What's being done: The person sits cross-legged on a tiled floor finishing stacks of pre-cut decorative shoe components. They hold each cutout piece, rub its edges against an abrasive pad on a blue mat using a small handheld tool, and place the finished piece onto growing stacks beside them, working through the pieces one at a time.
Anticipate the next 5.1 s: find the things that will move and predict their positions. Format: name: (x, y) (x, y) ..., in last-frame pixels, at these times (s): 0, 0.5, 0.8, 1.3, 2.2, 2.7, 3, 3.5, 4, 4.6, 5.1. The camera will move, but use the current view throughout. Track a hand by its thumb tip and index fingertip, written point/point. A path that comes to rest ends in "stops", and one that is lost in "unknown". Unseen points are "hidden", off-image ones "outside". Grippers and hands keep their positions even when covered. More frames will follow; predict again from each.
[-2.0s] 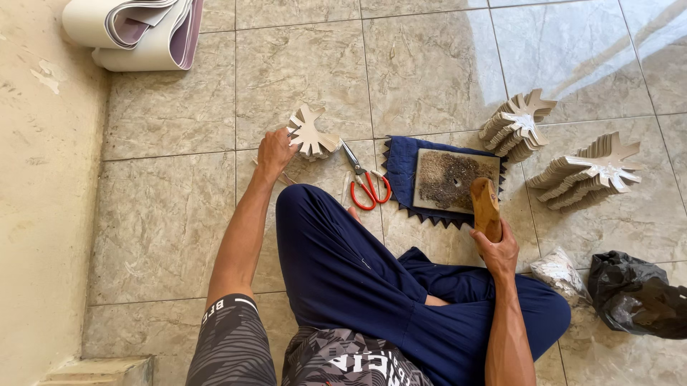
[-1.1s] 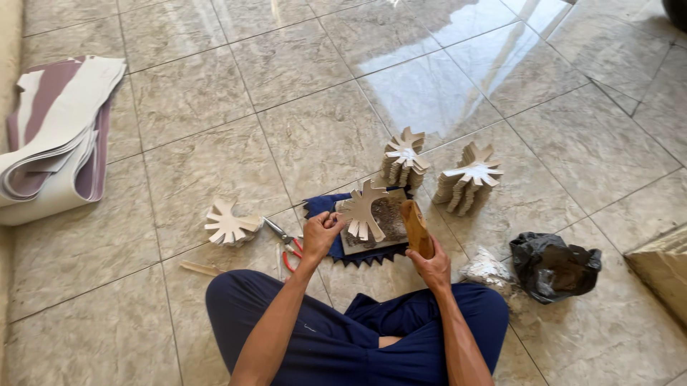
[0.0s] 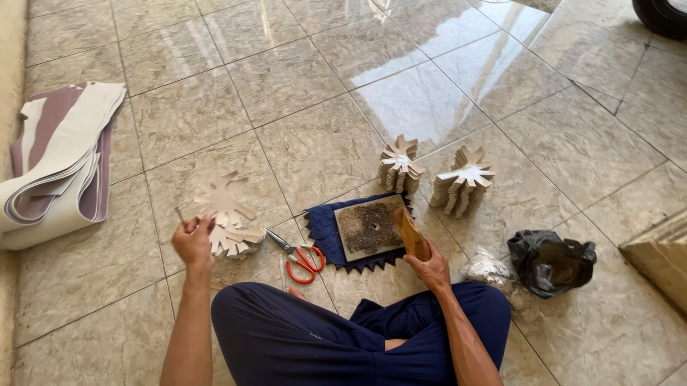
wooden mallet block: (411, 235) (417, 232) (414, 231) (418, 230) (409, 230) (434, 227) (426, 237) (416, 237) (370, 241) (390, 243) (388, 221)
thin metal punch: (180, 217) hidden hidden hidden hidden (332, 235) (341, 224) (344, 228) (342, 223) (341, 217) (349, 219)
beige fringed shoe cutout: (223, 199) (383, 225) (384, 225) (354, 228) (357, 238) (357, 236) (359, 235) (358, 232) (355, 237) (357, 230) (357, 229)
beige fringed shoe cutout: hidden hidden hidden (381, 228) (381, 228) (397, 228) (399, 217) stops
left hand: (207, 213)/(197, 221) (364, 234)/(354, 240) (365, 235)/(360, 233) (337, 244)/(330, 240) (343, 258)/(336, 252) (334, 238)/(335, 235) (347, 229)/(348, 226) (350, 230)/(350, 228) (355, 236)/(358, 230) (347, 219)/(348, 219) (353, 223)/(353, 220)
right hand: (404, 256)/(423, 237) (405, 251)/(422, 237) (404, 249)/(423, 236) (409, 250)/(420, 244) (394, 243)/(412, 230) (415, 242)/(445, 233) (410, 256)/(430, 246) (401, 256)/(422, 242) (372, 271)/(384, 244) (385, 269)/(395, 253) (380, 253)/(396, 229)

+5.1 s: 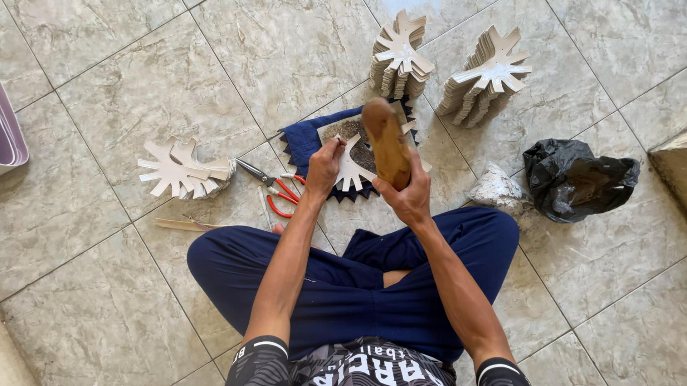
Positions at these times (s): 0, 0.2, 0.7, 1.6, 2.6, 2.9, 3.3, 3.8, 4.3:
wooden mallet block: (386, 144) (367, 146) (436, 146) (416, 149) (437, 146) (430, 149) (430, 148) (403, 153) (436, 139)
thin metal punch: (339, 139) (341, 136) (345, 129) (374, 122) (376, 122) (377, 135) (379, 136) hidden hidden
beige fringed shoe cutout: (410, 145) (410, 145) (395, 148) (390, 150) (395, 151) (394, 151) (392, 151) (386, 157) (389, 149)
left hand: (344, 143)/(344, 140) (344, 147)/(347, 141) (353, 132)/(354, 132) (381, 126)/(383, 126) (382, 124)/(385, 125) (383, 137)/(385, 136) (385, 139)/(386, 138) (392, 146)/(395, 139) (323, 168)/(311, 174)
right hand: (377, 182)/(396, 151) (359, 176)/(380, 142) (423, 168)/(412, 157) (402, 167)/(394, 157) (418, 170)/(440, 151) (412, 171)/(421, 167) (411, 168)/(423, 161) (402, 186)/(426, 158) (419, 164)/(438, 149)

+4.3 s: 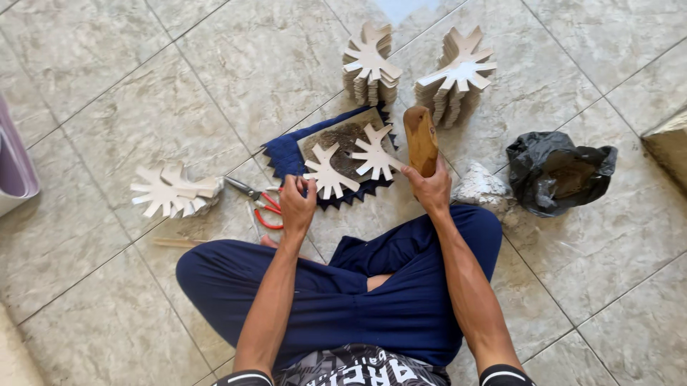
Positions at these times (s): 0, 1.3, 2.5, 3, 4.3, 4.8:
wooden mallet block: (421, 140) (421, 145) (396, 148) (393, 147) (395, 157) (399, 163)
thin metal punch: hidden hidden (349, 58) (384, 75) (157, 188) (157, 186)
beige fringed shoe cutout: (327, 175) (370, 160) (374, 60) (372, 54) stops
left hand: (311, 177)/(301, 184) (351, 171)/(343, 168) (349, 75)/(346, 71) (370, 78)/(373, 75) (180, 189)/(161, 191) (181, 181)/(172, 192)
right hand: (405, 167)/(425, 150) (403, 168)/(419, 158) (383, 172)/(403, 158) (380, 172)/(401, 159) (396, 186)/(405, 168) (400, 190)/(411, 162)

